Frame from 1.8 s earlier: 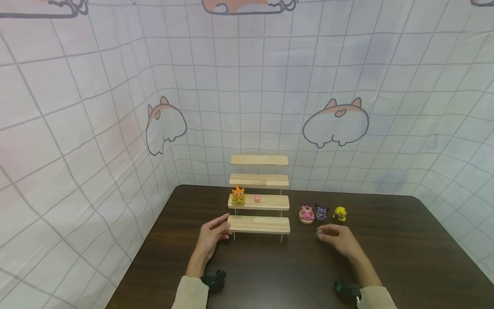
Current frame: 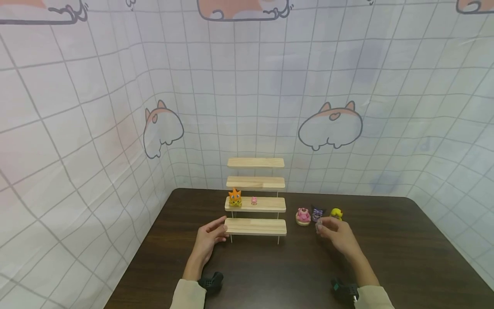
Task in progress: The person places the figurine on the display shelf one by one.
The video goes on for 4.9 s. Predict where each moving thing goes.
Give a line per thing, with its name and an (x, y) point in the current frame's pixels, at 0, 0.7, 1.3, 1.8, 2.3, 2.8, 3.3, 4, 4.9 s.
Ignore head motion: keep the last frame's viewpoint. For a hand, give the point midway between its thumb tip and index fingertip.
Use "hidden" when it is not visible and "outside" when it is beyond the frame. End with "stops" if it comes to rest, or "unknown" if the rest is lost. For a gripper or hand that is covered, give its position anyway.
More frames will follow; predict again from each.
tiny gray figurine: (319, 227) (312, 219) (300, 217) (289, 215) (284, 207) (280, 199) (276, 197) stops
right hand: (314, 221) (307, 215) (295, 213) (286, 213) (280, 205) (277, 197) (272, 196) stops

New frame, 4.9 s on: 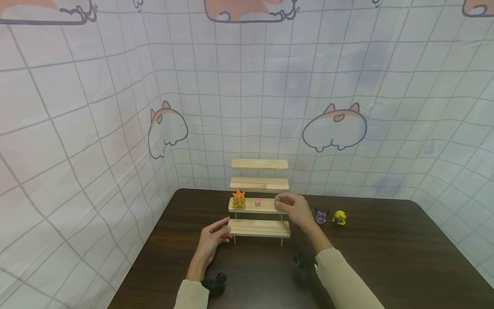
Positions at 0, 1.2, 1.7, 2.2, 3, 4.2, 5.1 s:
right hand: (274, 199) (296, 199) (332, 204) (346, 213) (340, 216) stops

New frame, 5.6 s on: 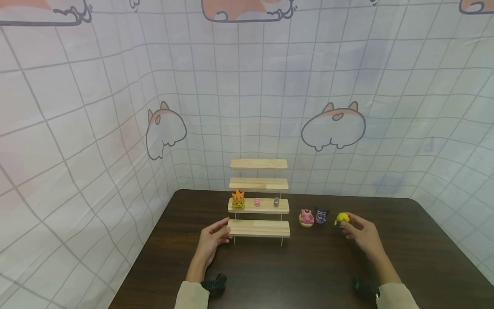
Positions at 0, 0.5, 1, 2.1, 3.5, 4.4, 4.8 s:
yellow figurine: (343, 219) (340, 218) (335, 218) (308, 220) (275, 221) (255, 221) (251, 220)
right hand: (338, 215) (337, 214) (332, 213) (305, 217) (273, 216) (254, 216) (249, 215)

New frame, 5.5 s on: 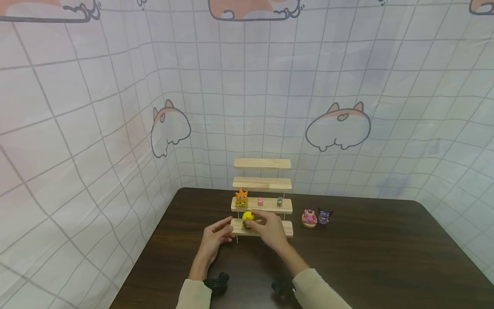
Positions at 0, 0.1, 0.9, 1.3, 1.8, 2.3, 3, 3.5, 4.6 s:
right hand: (247, 213) (246, 213) (244, 214) (242, 215) (241, 215) (242, 215) (251, 219) (262, 222) (321, 205)

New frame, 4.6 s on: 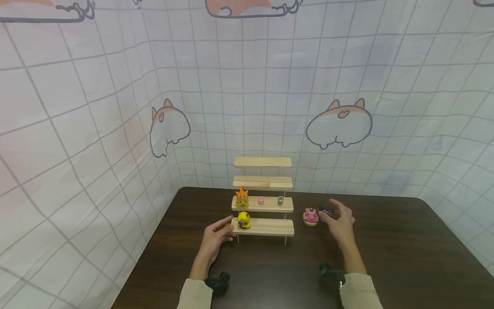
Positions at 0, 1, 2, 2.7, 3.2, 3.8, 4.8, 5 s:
purple figurine with black ears: (326, 214) (325, 216) (323, 207) (315, 201) (302, 204) (283, 209) (268, 220) (267, 220)
right hand: (322, 204) (320, 211) (320, 201) (312, 196) (299, 198) (280, 205) (265, 214) (265, 215)

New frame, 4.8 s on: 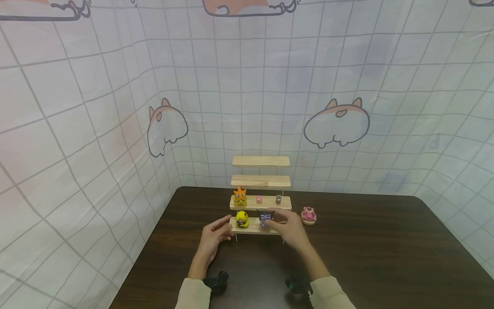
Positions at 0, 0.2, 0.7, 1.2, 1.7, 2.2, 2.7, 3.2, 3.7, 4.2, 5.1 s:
right hand: (263, 214) (263, 214) (263, 214) (262, 214) (263, 216) (280, 213) (305, 204) (309, 208) (306, 210) (305, 210) (304, 215)

